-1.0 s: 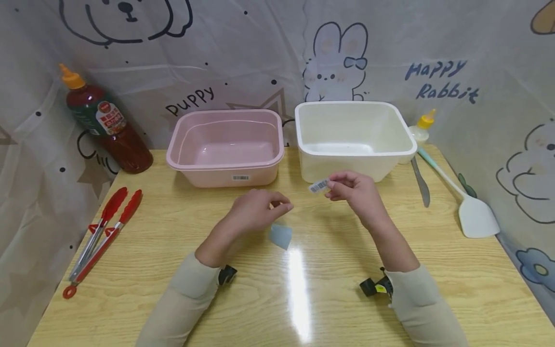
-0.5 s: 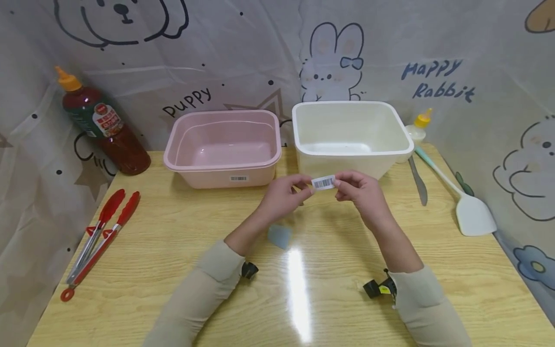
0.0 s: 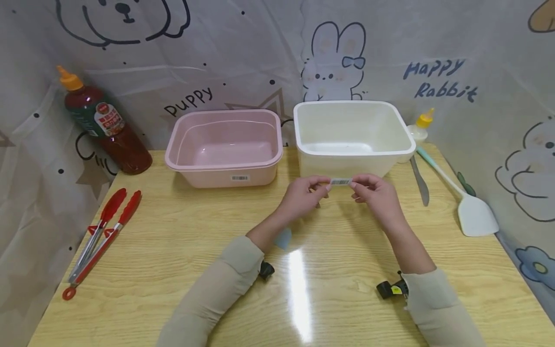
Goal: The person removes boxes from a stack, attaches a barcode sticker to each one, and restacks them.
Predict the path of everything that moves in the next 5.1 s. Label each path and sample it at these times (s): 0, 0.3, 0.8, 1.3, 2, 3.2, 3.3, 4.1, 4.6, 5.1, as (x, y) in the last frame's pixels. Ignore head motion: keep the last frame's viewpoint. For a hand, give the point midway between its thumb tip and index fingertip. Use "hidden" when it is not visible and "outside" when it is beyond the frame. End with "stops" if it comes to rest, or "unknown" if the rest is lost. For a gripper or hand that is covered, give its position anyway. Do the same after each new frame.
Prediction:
barcode sticker: (341, 181) (349, 178) (351, 173) (351, 169) stops
left hand: (329, 184) (339, 181) (341, 177) (340, 175) (341, 176) (338, 177) (340, 177) (343, 173) stops
right hand: (347, 182) (355, 177) (356, 172) (356, 169) (357, 169) (358, 169) (358, 169) (359, 168) (360, 168) (353, 173)

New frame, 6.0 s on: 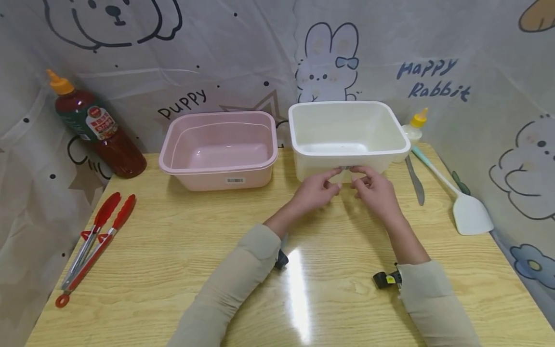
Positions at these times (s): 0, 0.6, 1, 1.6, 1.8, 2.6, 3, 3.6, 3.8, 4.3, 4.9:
left hand: (341, 176) (344, 174) (342, 174) (339, 175) (341, 175) (341, 176) (340, 175) (345, 174) (338, 176) (325, 172) (202, 141)
right hand: (349, 172) (346, 171) (346, 171) (351, 172) (347, 173) (348, 175) (350, 174) (349, 172) (351, 175) (346, 172) (390, 133)

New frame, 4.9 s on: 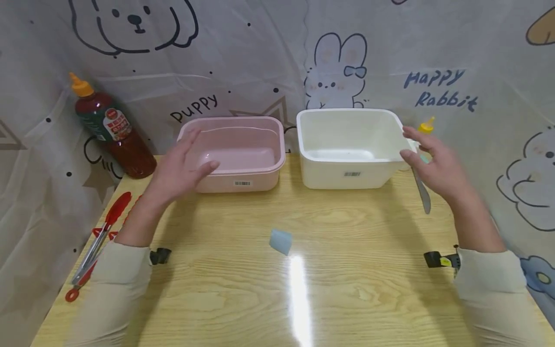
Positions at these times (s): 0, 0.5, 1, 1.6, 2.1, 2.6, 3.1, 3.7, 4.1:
barcode sticker: (352, 174) (352, 174) (352, 174) (352, 174) (352, 174) (352, 174) (355, 175) (345, 154) (337, 138)
white plastic box: (353, 148) (353, 148) (353, 148) (354, 149) (354, 149) (353, 149) (356, 149) (346, 126) (339, 108)
nested pink plastic boxes: (230, 155) (230, 155) (230, 155) (229, 156) (231, 156) (231, 156) (231, 156) (236, 156) (252, 158)
left hand: (213, 144) (180, 146) (184, 148) (196, 149) (193, 150) (194, 150) (194, 150) (198, 149) (216, 150)
right hand: (397, 140) (398, 132) (384, 138) (383, 130) (391, 129) (395, 133) (399, 127) unknown

